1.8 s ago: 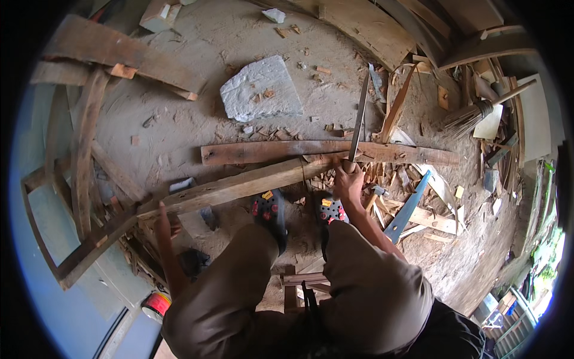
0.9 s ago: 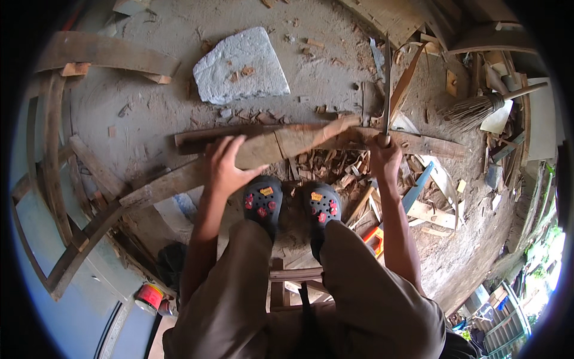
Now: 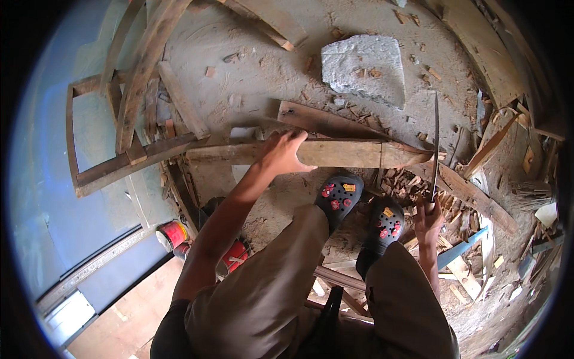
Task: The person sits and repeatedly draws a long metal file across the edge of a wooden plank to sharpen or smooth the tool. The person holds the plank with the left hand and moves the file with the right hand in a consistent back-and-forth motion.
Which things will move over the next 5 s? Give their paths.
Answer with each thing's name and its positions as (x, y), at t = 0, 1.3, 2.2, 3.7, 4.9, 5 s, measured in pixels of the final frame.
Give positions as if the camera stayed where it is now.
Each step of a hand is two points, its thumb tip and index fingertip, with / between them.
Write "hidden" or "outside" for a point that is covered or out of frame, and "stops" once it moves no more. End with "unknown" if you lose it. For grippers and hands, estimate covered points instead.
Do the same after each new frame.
wooden plank with tapered end: (309, 153) (323, 159) (321, 168) (316, 165) (314, 165) (319, 164)
long metal blade with handle: (437, 151) (407, 147) (401, 152) (379, 163) (342, 201) (402, 169)
left hand: (311, 166)/(302, 136) (339, 171)/(329, 145) (337, 182)/(323, 163) (332, 177)/(319, 157) (330, 182)/(321, 155) (334, 179)/(324, 151)
right hand: (419, 202)/(422, 202) (405, 199)/(415, 196) (405, 204)/(415, 202) (394, 218)/(405, 211) (395, 222)/(403, 214) (408, 213)/(414, 212)

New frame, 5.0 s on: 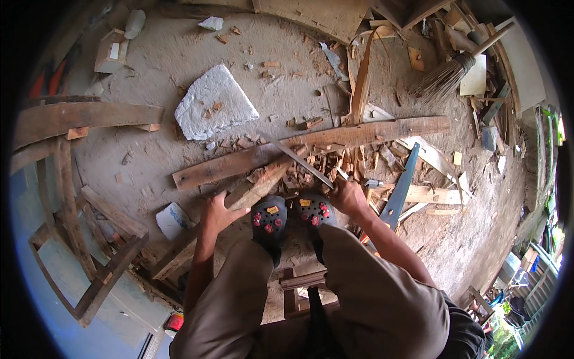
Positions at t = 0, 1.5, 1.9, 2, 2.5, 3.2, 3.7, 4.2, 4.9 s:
wooden plank with tapered end: (230, 206) (223, 208) (212, 209) (206, 209) (185, 224) (194, 227) (210, 211) (206, 223) (171, 217)
long metal blade with handle: (300, 161) (296, 155) (313, 152) (312, 157) (287, 160) (281, 144) (289, 151) (278, 153) (271, 117)
left hand: (248, 210)/(229, 193) (206, 225)/(207, 215) (170, 252)/(168, 233) (173, 256)/(165, 234) (154, 262)/(140, 251) (182, 256)/(151, 238) (192, 252)/(137, 229) (177, 289)/(147, 262) (89, 303)/(61, 249)
right hand: (330, 192)/(336, 187) (324, 196)/(335, 191) (326, 202)/(328, 193) (323, 201)/(328, 195) (317, 208)/(326, 204) (310, 201)/(318, 186) (313, 192)/(322, 190) (305, 199)/(314, 201) (312, 193)/(319, 184)

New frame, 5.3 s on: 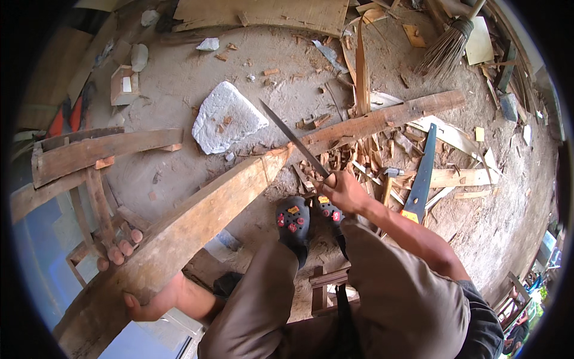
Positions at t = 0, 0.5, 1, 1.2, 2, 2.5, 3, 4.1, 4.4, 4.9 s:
wooden plank with tapered end: (196, 223) (195, 226) (196, 222) (200, 224) (199, 227) (201, 227) (202, 228) stops
long metal blade with handle: (297, 142) (292, 139) (297, 147) (329, 69) (439, 106) (363, 70) (309, 150) (318, 163) (332, 110) (320, 167)
left hand: (128, 300)/(104, 258) (137, 304)/(111, 263) (141, 304)/(112, 262) (144, 305)/(116, 263) (140, 301)/(116, 263) (148, 303)/(122, 266) (149, 306)/(122, 267) (146, 298)/(122, 260) (151, 301)/(126, 265) (147, 294)/(126, 258)
right hand: (319, 187)/(328, 187) (324, 188)/(334, 186) (326, 189)/(334, 187) (329, 166)/(339, 170) (333, 179)/(338, 174) (345, 171)/(354, 179) (331, 196)/(346, 200) (339, 205)/(344, 201) (344, 183)/(352, 192) (347, 208)/(352, 207)

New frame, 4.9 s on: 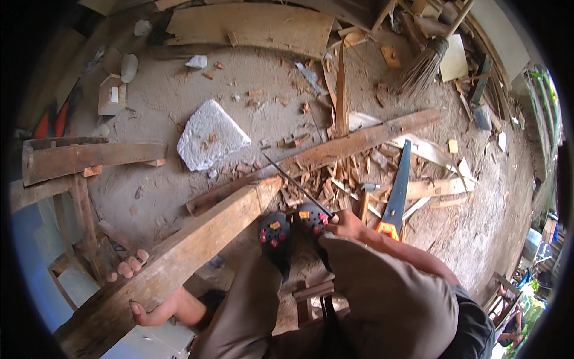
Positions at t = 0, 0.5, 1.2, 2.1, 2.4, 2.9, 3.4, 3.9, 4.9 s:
wooden plank with tapered end: (190, 248) (188, 246) (177, 251) (214, 245) (227, 237) (226, 227) (232, 229) (234, 233) (233, 235)
long metal blade with handle: (299, 186) (303, 190) (312, 191) (302, 193) (297, 184) (297, 179) (306, 167) (301, 165) (309, 188)
left hand: (137, 309)/(114, 272) (130, 295)/(110, 257) (125, 288)/(112, 257) (170, 274)/(168, 269) (214, 269)/(193, 264) (248, 227)/(225, 212) (254, 235)/(226, 220) (245, 231)/(228, 226) (246, 231)/(234, 226)
right hand: (326, 223)/(330, 223) (325, 227)/(331, 227) (333, 228)/(339, 231) (332, 223)/(340, 220) (328, 216)/(338, 214) (323, 215)/(331, 206) (324, 208)/(336, 204) (324, 205)/(334, 201) (321, 211)/(325, 201)

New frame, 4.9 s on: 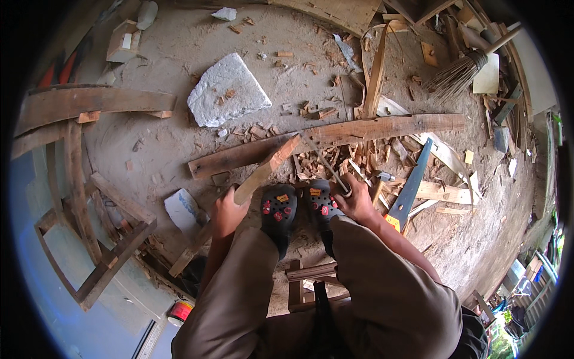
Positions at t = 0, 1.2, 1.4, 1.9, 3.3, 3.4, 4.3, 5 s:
wooden plank with tapered end: (235, 199) (235, 201) (234, 202) (233, 201) (226, 191) (225, 191) (231, 199) (231, 197)
long metal blade with handle: (326, 164) (322, 173) (317, 155) (325, 146) (334, 149) (333, 148) (331, 144) (303, 150)
left hand: (251, 198)/(238, 190) (252, 199)/(240, 191) (250, 197)/(238, 190) (252, 198)/(238, 193) (254, 189)/(231, 166) (254, 188)/(231, 166) (249, 202)/(229, 191) (256, 189)/(236, 178)
right hand: (335, 191)/(340, 181) (339, 204)/(346, 199) (341, 199)/(348, 195) (344, 197)/(351, 195) (344, 197)/(354, 193) (345, 198)/(354, 193) (343, 195)/(350, 192) (333, 196)/(341, 190)

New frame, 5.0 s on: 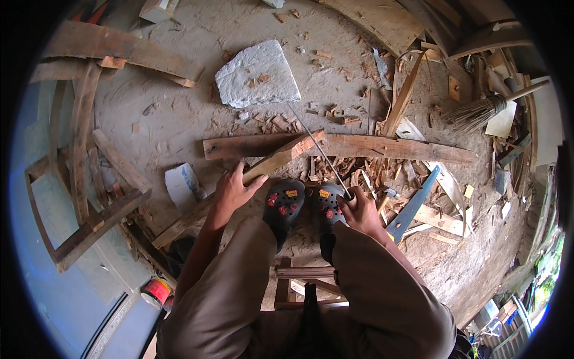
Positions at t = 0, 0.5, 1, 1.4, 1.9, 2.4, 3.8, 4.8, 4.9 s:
wooden plank with tapered end: (237, 183) (242, 193) (246, 193) (243, 199) (244, 198) (198, 202) (166, 268) (185, 217) (181, 218)
long metal blade with handle: (320, 151) (329, 165) (328, 165) (327, 164) (314, 164) (322, 161) (367, 150) (342, 128) (377, 101)
left hand: (265, 180)/(245, 165) (269, 196)/(248, 173) (259, 200)/(246, 186) (232, 204)/(233, 210) (218, 212)/(227, 213) (184, 222)/(161, 201) unknown
right hand: (340, 201)/(349, 197) (347, 204)/(356, 205) (348, 204)/(355, 205) (349, 207)/(357, 204) (342, 204)/(350, 205) (341, 209)/(351, 210) (349, 180)/(354, 174) (339, 172)/(344, 171) (351, 166)/(350, 164)

